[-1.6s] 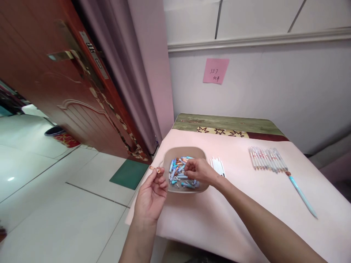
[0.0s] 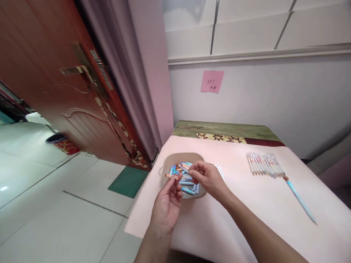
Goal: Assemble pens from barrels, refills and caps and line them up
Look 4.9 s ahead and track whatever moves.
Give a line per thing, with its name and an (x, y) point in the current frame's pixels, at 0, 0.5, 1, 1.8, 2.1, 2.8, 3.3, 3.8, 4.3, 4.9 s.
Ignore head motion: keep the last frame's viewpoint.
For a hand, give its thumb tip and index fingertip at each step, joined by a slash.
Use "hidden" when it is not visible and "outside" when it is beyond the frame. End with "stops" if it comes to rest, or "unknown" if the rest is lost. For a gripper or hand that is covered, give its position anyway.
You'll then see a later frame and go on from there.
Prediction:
short peach upper pen barrel: (172, 177) (190, 180) (199, 186) (188, 181) (193, 184) (193, 184) (195, 184) (193, 185) (194, 187) (199, 190)
long peach pen body: hidden hidden hidden (234, 194) (220, 197) (217, 198) (219, 197) (217, 198) (217, 199) (225, 207)
left hand: (175, 178)/(176, 175) (194, 181)/(192, 179) (203, 186)/(203, 186) (189, 182)/(190, 179) (194, 184)/(195, 182) (197, 184)/(198, 182) (199, 186)/(199, 183) (196, 186)/(197, 182) (198, 188)/(198, 185) (208, 191)/(206, 189)
right hand: (188, 172)/(189, 173) (199, 184)/(200, 183) (204, 189)/(207, 185) (234, 199)/(234, 197) (225, 202)/(222, 198) (220, 199)/(219, 198) (220, 198)/(219, 196) (220, 199)/(221, 202) (217, 201)/(218, 199) (227, 208)/(227, 208)

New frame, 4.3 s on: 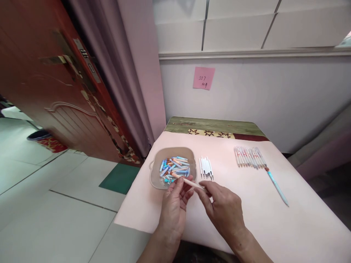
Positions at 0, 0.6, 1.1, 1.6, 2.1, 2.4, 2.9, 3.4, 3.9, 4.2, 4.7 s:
short peach upper pen barrel: (179, 178) (184, 180) (200, 171) (204, 165) (199, 158) (202, 157) (197, 160) (195, 162) (200, 165) (203, 169) (238, 169)
long peach pen body: (200, 188) (207, 194) (217, 184) (216, 179) (213, 175) (214, 173) (211, 176) (211, 178) (218, 183) (216, 187) (249, 187)
left hand: (184, 178)/(184, 176) (191, 180)/(191, 179) (208, 171)/(208, 175) (185, 165)/(184, 166) (168, 168)/(171, 171) (164, 168)/(168, 172) (180, 155)/(178, 152) (189, 149)/(186, 149) (196, 151)/(191, 151) (202, 154)/(196, 153) (228, 169)/(215, 159)
right hand: (199, 189)/(201, 187) (208, 194)/(209, 195) (217, 185)/(215, 189) (215, 180)/(218, 187) (210, 168)/(211, 178) (211, 166)/(212, 175) (207, 169)/(206, 178) (207, 172)/(205, 181) (213, 177)/(210, 185) (210, 185)/(210, 185) (250, 186)/(247, 189)

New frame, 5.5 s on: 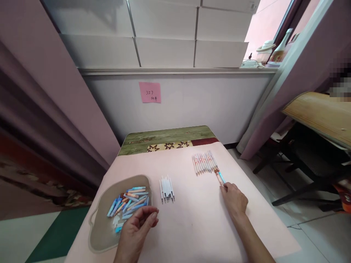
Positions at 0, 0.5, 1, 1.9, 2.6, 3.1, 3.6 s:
long peach pen body: (223, 186) (222, 199) stops
light blue pen: (224, 182) (224, 182) (224, 182) (198, 186) (146, 226) (140, 214) (137, 225)
left hand: (158, 212)/(157, 211) (79, 227)/(79, 224) (100, 221)/(101, 219) (148, 198)/(149, 193) (96, 214)/(96, 213) (119, 231)/(122, 228) (116, 220)/(120, 217)
right hand: (223, 186)/(225, 188) (182, 195)/(184, 195) (186, 186)/(187, 186) (199, 186)/(200, 188) (142, 218)/(148, 223) (136, 216)/(142, 210) (135, 225)/(135, 220)

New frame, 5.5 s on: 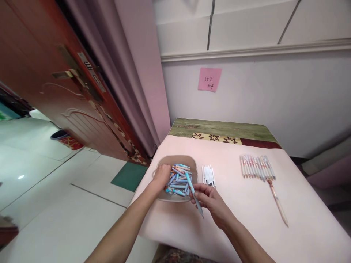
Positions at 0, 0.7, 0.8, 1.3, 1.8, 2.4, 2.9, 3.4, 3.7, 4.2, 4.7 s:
light blue pen: (194, 194) (198, 180) (197, 181) (195, 182) (194, 187) (271, 195) (280, 196) (282, 198) (283, 204) stops
small blue pen cap: hidden (181, 166) (181, 166) (179, 167) (180, 170) (262, 174) (274, 179) (276, 181) stops
left hand: (172, 173)/(172, 173) (180, 165)/(180, 165) (182, 166)/(180, 165) (181, 171)/(181, 167) (181, 168)/(178, 166) (191, 175)/(188, 172) (185, 180)/(180, 178) (187, 203)/(187, 197) (183, 205)/(189, 206) (163, 191)/(164, 186) (163, 181)/(165, 181)
right hand: (193, 193)/(189, 190) (198, 183)/(194, 179) (199, 183)/(195, 179) (197, 185)/(193, 181) (193, 190)/(191, 185) (271, 195)/(271, 197) (284, 195)/(283, 198) (278, 193)/(279, 195) (210, 191)/(209, 190) (215, 174)/(217, 180) (212, 177)/(216, 185)

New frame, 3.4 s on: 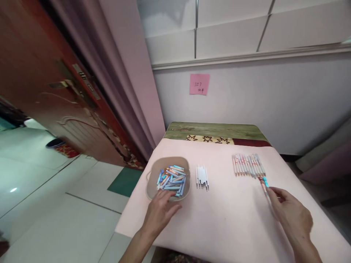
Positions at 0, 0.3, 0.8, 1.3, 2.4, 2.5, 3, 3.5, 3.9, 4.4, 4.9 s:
short blue upper pen barrel: hidden hidden hidden hidden hidden hidden hidden (143, 179) (142, 179) (147, 183) (136, 180)
left hand: (178, 203)/(178, 197) (174, 206)/(180, 206) (154, 192)/(155, 187) (155, 183)/(157, 183) (167, 179)/(166, 181) (174, 185)/(170, 181) (165, 185)/(165, 181) (147, 180)/(147, 180) (147, 182)/(145, 179) (150, 185)/(151, 181) (138, 180)/(138, 178)
right hand: (265, 189)/(267, 191) (199, 189)/(199, 189) (207, 175)/(210, 180) (204, 177)/(209, 185) (206, 176)/(210, 185) (206, 177)/(210, 184) (206, 176)/(210, 183) (207, 174)/(210, 183) (206, 176)/(210, 183) (207, 172)/(209, 177) (200, 171)/(201, 176)

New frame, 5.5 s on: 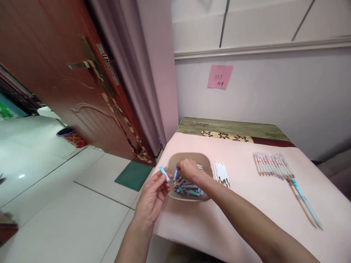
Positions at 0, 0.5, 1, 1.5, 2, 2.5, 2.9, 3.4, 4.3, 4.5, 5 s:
short blue upper pen barrel: (165, 174) (157, 175) (158, 175) (155, 174) (156, 172) (161, 172) (175, 172) (191, 171) (171, 170) (160, 172) (153, 174)
left hand: (166, 176)/(166, 169) (160, 176)/(159, 176) (160, 176)/(160, 175) (158, 175)/(158, 174) (159, 174)/(159, 173) (162, 174)/(162, 172) (175, 174)/(176, 172) (191, 172)/(193, 170) (171, 172)/(174, 168) (161, 174)/(162, 170) (155, 176)/(157, 171)
right hand: (181, 171)/(180, 171) (182, 171)/(181, 170) (188, 183)/(185, 182) (182, 179)/(180, 180) (177, 181)/(176, 183) unknown

